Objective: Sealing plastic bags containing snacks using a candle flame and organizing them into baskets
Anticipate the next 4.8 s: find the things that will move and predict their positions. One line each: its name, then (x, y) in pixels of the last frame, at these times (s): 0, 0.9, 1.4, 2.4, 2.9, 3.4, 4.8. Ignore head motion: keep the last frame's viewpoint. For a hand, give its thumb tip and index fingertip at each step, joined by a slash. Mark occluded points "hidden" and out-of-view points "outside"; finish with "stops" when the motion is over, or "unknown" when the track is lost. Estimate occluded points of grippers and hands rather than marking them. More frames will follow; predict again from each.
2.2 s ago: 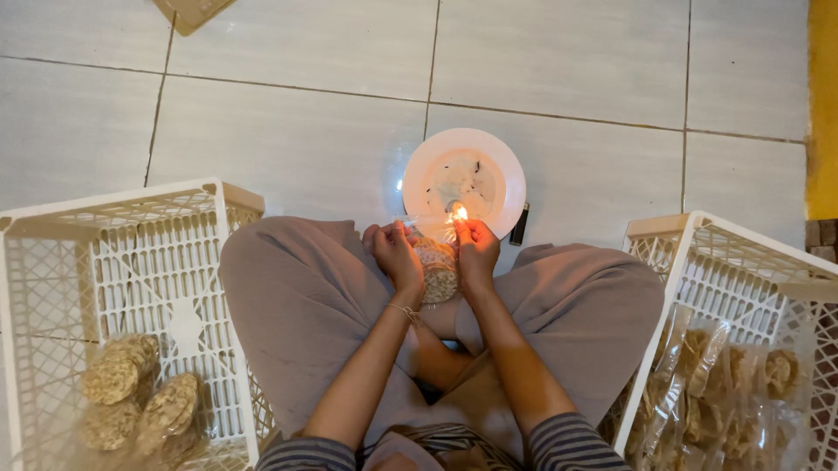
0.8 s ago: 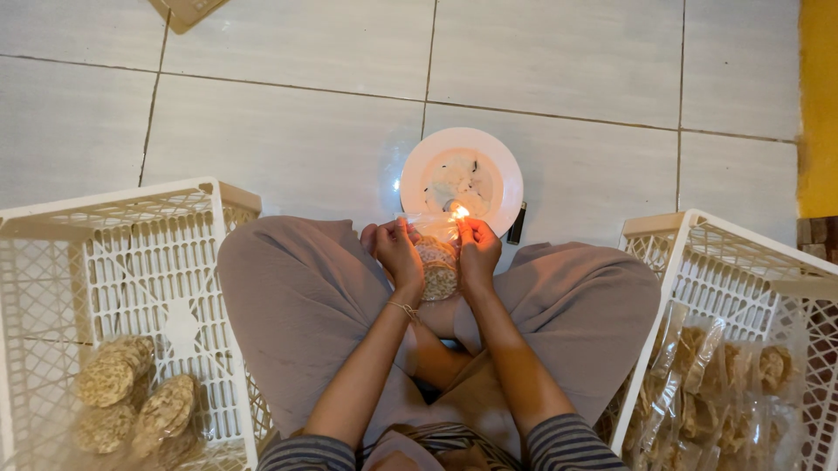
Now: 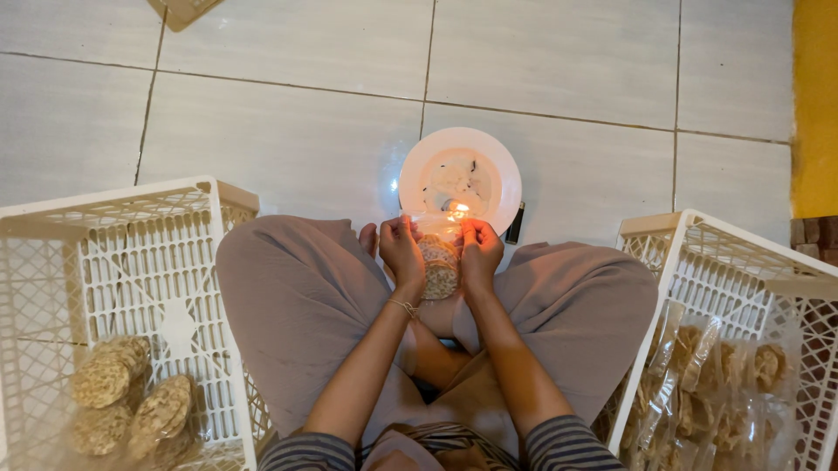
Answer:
right hand: (467, 222)/(461, 223) (470, 221)/(464, 223) (465, 219)/(458, 222) (457, 217)/(453, 220) (458, 215)/(455, 219) (469, 222)/(463, 224) (495, 235)/(493, 225)

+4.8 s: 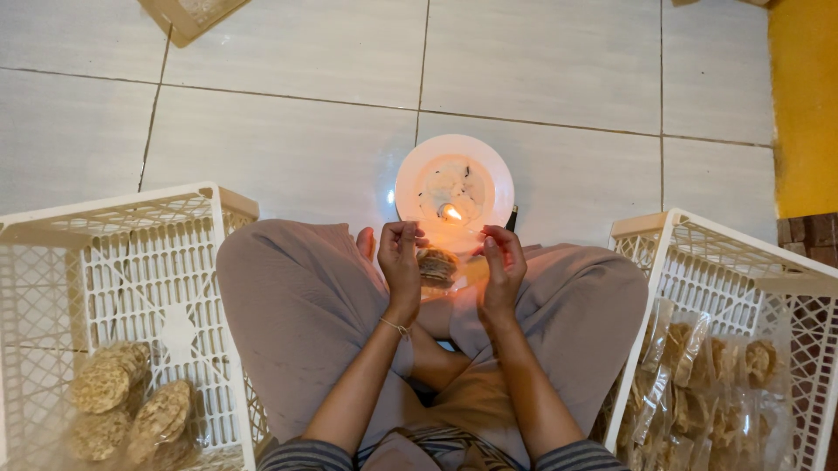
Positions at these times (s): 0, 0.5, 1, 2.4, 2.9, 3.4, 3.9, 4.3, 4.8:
right hand: (490, 238)/(488, 229) (487, 238)/(482, 231) (498, 238)/(493, 224) (500, 241)/(496, 225) (478, 245)/(477, 235) (487, 242)/(485, 240) (502, 242)/(494, 261) (488, 248)/(482, 241) (487, 249)/(479, 235)

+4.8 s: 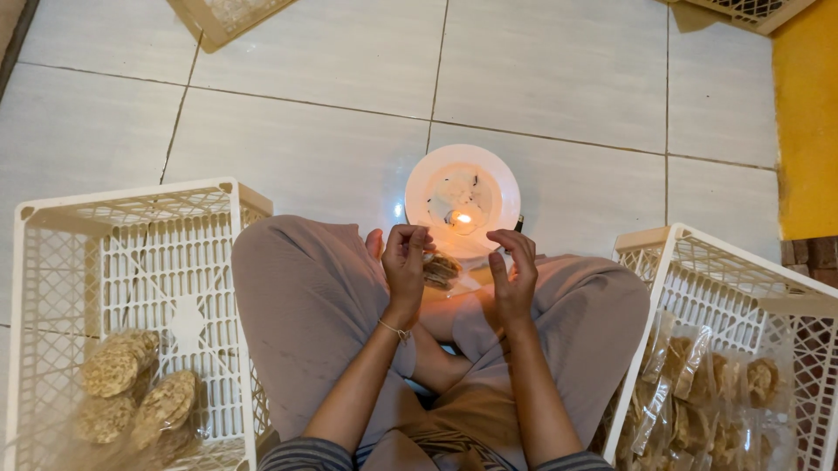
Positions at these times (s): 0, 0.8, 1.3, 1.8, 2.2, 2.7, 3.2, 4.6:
right hand: (496, 249)/(489, 236) (476, 244)/(472, 247) (472, 237)/(459, 245) (464, 232)/(454, 241) (463, 230)/(453, 238) (464, 228)/(454, 235) (466, 227)/(456, 236) (474, 230)/(464, 237)

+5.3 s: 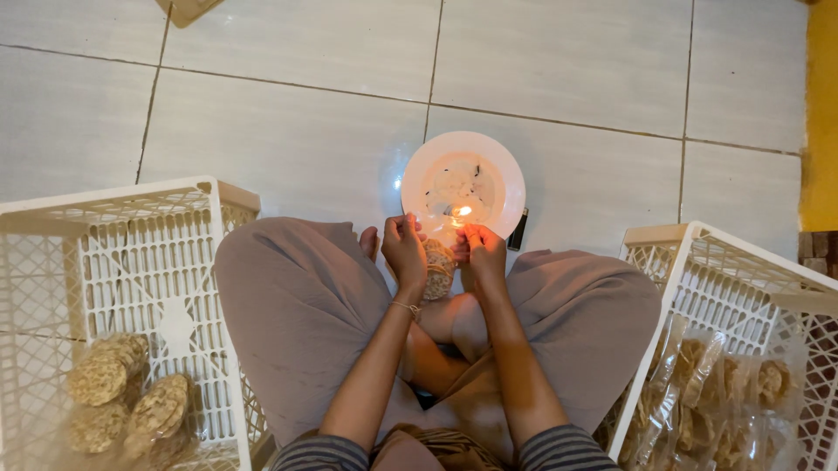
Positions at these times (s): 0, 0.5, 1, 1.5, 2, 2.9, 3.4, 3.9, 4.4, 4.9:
clear plastic bag of round crackers: (439, 262) (436, 262) (436, 259) (444, 261) (447, 269) (473, 353) (471, 371) (468, 369) (468, 352) (447, 335)
left hand: (409, 216)/(414, 222) (402, 215)/(410, 219) (403, 214)/(410, 219) (415, 216)/(421, 223) (419, 220)/(426, 226) (446, 304)/(452, 309) (442, 327)/(449, 331) (442, 324)/(449, 328) (441, 307)/(449, 311) (417, 289)/(426, 296)
right hand: (469, 224)/(457, 232) (463, 221)/(453, 229) (465, 220)/(454, 228) (481, 230)/(470, 231) (491, 248)/(488, 234) (520, 344)/(525, 323) (511, 366)/(524, 344) (506, 365)/(510, 348) (502, 338)/(501, 333) (475, 319)/(474, 318)

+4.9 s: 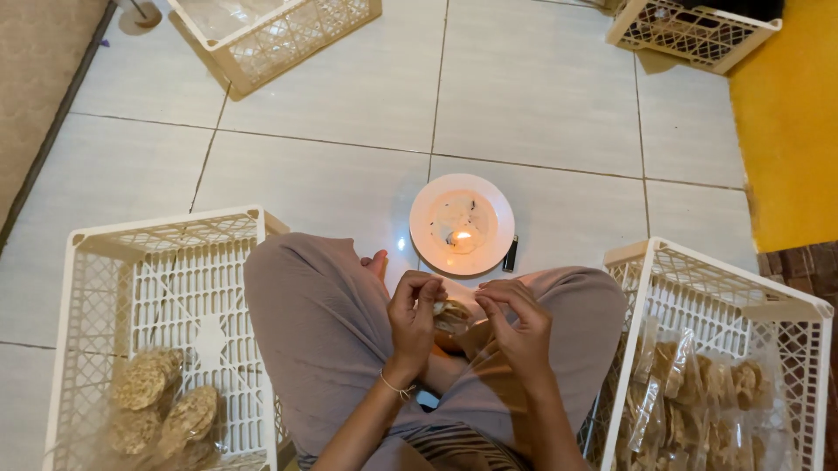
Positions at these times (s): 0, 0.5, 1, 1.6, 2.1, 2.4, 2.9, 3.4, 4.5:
clear plastic bag of round crackers: (456, 313) (431, 296) (432, 289) (442, 280) (445, 281) (443, 281) (444, 278) (442, 271) (445, 268)
left hand: (430, 279)/(438, 285) (401, 261)/(410, 266) (402, 251)/(408, 256) (416, 234)/(422, 242) (424, 237)/(429, 244) (421, 238)/(425, 243) (423, 235)/(426, 240) (423, 229)/(426, 237) (426, 226)/(429, 233)
right hand: (478, 296)/(477, 294) (463, 278)/(462, 268) (473, 263)/(465, 265) (485, 248)/(472, 254) (481, 253)/(473, 259) (476, 251)/(467, 258) (475, 246)/(467, 254) stops

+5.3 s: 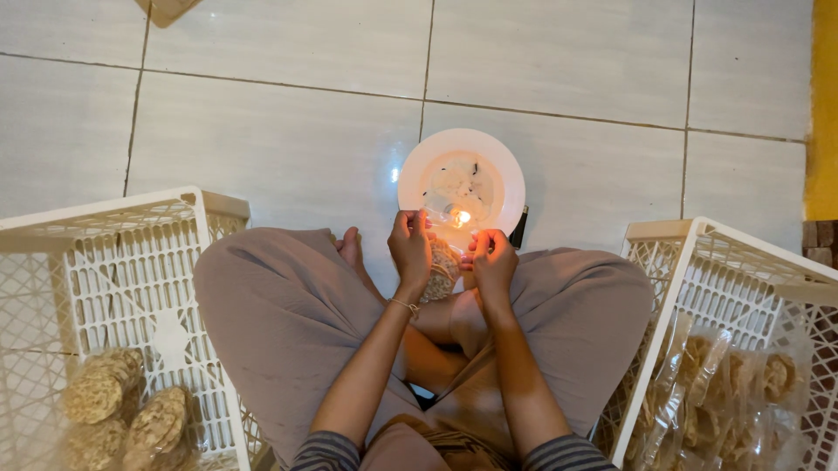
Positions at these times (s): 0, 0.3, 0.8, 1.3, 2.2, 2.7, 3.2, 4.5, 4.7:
left hand: (421, 212)/(425, 220) (424, 212)/(428, 219) (427, 211)/(431, 219) (427, 213)/(433, 221) (427, 227)/(431, 233) (431, 230)/(434, 238) (438, 233)/(440, 240) (433, 230)/(436, 237) (431, 228)/(435, 235)
right hand: (481, 234)/(471, 239) (485, 235)/(475, 240) (489, 236)/(478, 241) (490, 241)/(478, 245) (469, 249)/(473, 237) (467, 253)/(474, 241) (459, 256)/(470, 237) (475, 248)/(485, 227) (466, 248)/(470, 245)

